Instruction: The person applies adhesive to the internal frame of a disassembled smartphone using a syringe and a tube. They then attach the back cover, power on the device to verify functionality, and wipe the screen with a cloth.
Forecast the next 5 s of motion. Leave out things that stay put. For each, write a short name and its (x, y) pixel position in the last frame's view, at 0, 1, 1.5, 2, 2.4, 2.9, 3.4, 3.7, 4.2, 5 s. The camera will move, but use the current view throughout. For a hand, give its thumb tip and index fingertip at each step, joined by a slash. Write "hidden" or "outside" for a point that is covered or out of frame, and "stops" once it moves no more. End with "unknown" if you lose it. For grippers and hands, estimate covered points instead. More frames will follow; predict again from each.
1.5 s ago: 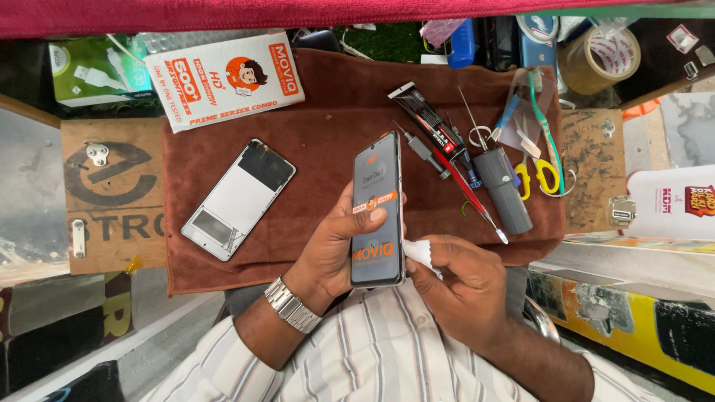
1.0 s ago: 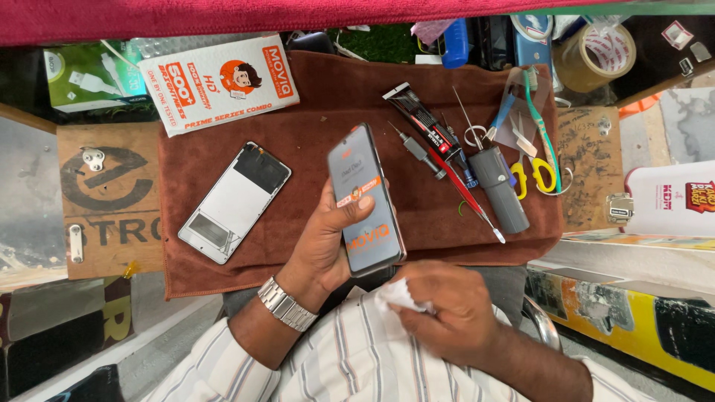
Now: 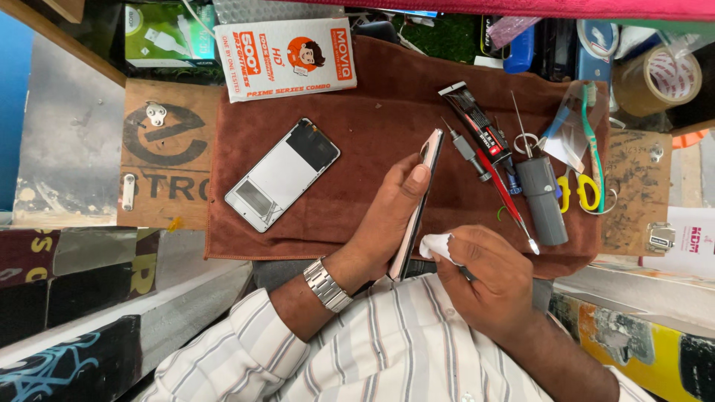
smartphone with orange MOVIQ screen film: (417, 205) (426, 239) (454, 158) (408, 171) (411, 185) (433, 225) (433, 243) (431, 243) (434, 255) (435, 256)
small white wiping cloth: (437, 247) (523, 191) (507, 194) (497, 240) (472, 251) (480, 219) (498, 188) (476, 226) (493, 209) (507, 201)
left hand: (420, 169)/(425, 156) (426, 184)/(468, 225) (381, 149)/(437, 144) (413, 186)/(399, 142) (422, 205)/(408, 147) (449, 243)/(441, 178) (444, 257)/(452, 189) (439, 254)/(452, 188) (438, 261)/(465, 203) (443, 261)/(466, 211)
right hand: (437, 251)/(435, 237) (507, 200)/(505, 186) (506, 199)/(501, 189) (492, 248)/(487, 234) (465, 267)/(464, 246) (470, 228)/(472, 220) (480, 199)/(476, 150) (468, 238)/(466, 158) (486, 219)/(482, 171) (501, 203)/(509, 176)

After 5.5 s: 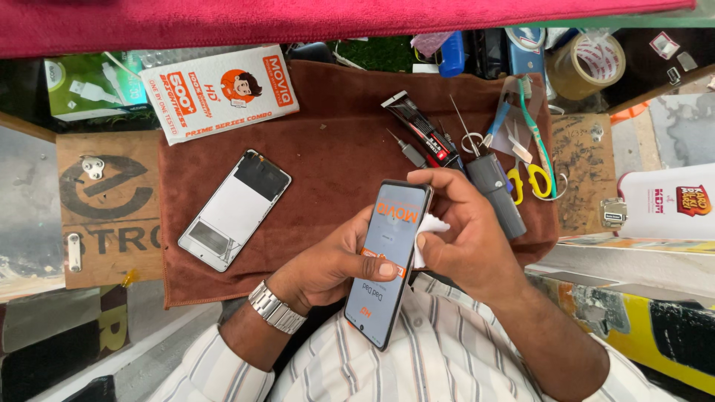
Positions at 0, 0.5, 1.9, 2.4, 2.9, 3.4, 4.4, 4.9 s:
smartphone with orange MOVIQ screen film: (388, 262) (387, 265) (387, 269) (387, 270) (387, 271) (385, 270) (368, 262) (382, 269)
small white wiping cloth: (428, 232) (435, 226) (424, 250) (426, 251) (445, 217) (423, 248) (446, 252) (424, 252)
left hand: (392, 270)/(409, 214) (394, 273)/(414, 217) (389, 277)/(410, 224) (391, 277)/(412, 226) (391, 272)/(414, 226) (388, 275)/(415, 223) (369, 301)/(387, 228) (360, 297)/(367, 252)
right hand: (422, 239)/(414, 184) (426, 234)/(421, 185) (421, 254)/(425, 191) (422, 253)/(426, 195) (435, 225)/(429, 193) (416, 253)/(425, 189) (443, 255)/(435, 234) (418, 263)/(401, 247)

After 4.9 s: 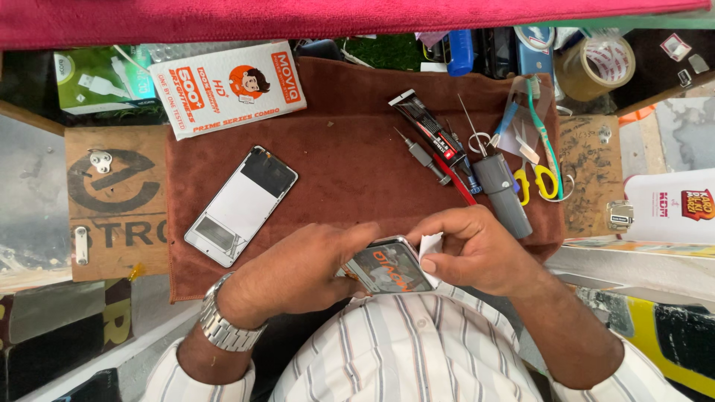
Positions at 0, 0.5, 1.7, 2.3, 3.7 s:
smartphone with orange MOVIQ screen film: (388, 268) (390, 266) (391, 213) (382, 203) (348, 206)
small white wiping cloth: (430, 251) (416, 224) hidden hidden (413, 205)
left hand: (364, 295)/(373, 250) (365, 283)/(369, 248) (292, 171)/(391, 176) (307, 172)/(383, 174) (334, 208)/(340, 189)
right hand: (424, 263)/(407, 246) (417, 228)/(415, 233) (491, 141)/(442, 140) (416, 224)/(444, 143) (443, 256)/(455, 201)

